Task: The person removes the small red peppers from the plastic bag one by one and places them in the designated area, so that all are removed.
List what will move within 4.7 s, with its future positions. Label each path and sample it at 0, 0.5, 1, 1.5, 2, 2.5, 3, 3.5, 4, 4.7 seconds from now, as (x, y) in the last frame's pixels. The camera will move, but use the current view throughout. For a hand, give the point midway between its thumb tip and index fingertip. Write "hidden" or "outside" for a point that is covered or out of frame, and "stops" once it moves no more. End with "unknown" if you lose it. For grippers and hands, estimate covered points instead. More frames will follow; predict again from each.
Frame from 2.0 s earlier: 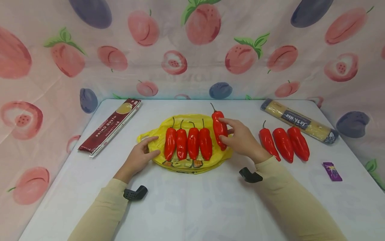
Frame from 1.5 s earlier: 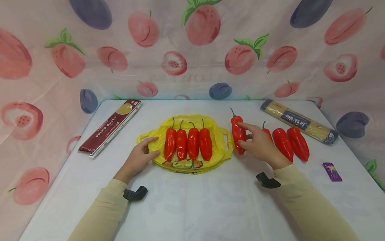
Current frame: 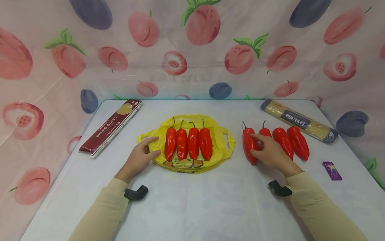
right hand: (250, 144) (248, 145) (249, 144) (250, 142) (243, 138) (222, 139) (209, 142) (206, 143) (202, 142) (201, 143)

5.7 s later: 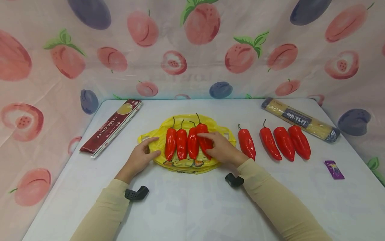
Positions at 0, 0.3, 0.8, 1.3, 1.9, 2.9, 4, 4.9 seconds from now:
small red pepper: (204, 141) (205, 139) (215, 134) (245, 135) (280, 142) (310, 164) (307, 168) (307, 169)
right hand: (202, 143) (202, 140) (212, 134) (243, 134) (278, 140) (311, 161) (306, 165) (305, 152)

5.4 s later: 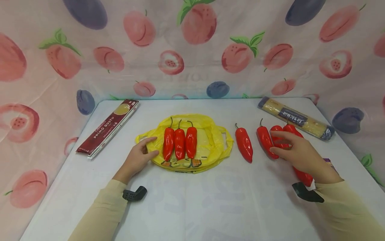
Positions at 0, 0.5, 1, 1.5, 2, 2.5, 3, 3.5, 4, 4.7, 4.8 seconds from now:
small red pepper: (191, 142) (191, 142) (191, 142) (191, 142) (191, 142) (191, 141) (192, 140) (194, 138) (196, 136) (212, 137) (217, 137)
right hand: (270, 141) (236, 139) (211, 141) (196, 142) (190, 142) (188, 141) (188, 141) (190, 139) (193, 135) (211, 135) (215, 135)

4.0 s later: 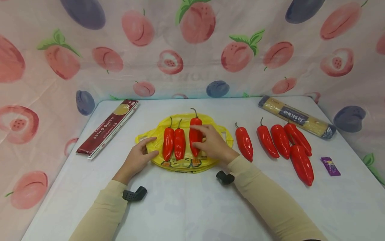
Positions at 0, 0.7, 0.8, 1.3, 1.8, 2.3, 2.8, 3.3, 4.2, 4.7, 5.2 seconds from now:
small red pepper: (196, 136) (212, 137) (216, 137) (242, 138) (265, 143) (280, 148) (287, 157) (288, 162) (286, 164) (282, 164) (281, 163)
right hand: (193, 135) (211, 135) (215, 135) (240, 136) (264, 141) (280, 147) (288, 154) (288, 158) (284, 160) (281, 159) (281, 159)

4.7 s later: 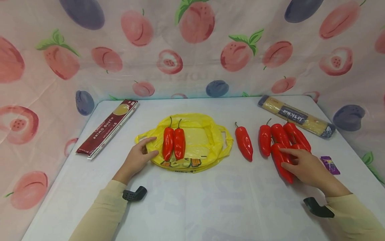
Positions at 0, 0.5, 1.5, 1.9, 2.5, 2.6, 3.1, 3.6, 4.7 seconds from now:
right hand: (281, 159) (281, 158) (264, 147) (235, 143) (201, 144) (196, 144) (182, 144) (177, 142) (181, 139)

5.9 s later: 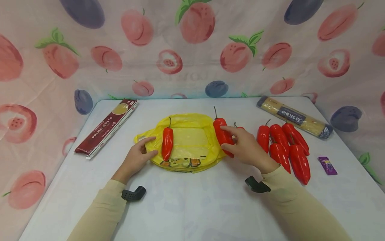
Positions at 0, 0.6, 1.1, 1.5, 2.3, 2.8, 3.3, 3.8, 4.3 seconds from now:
small red pepper: (224, 137) (249, 143) (259, 150) (259, 154) (262, 159) (260, 160) stops
right hand: (222, 137) (247, 143) (257, 149) (257, 152) (259, 157) (257, 159) (257, 162) (261, 161) (260, 149)

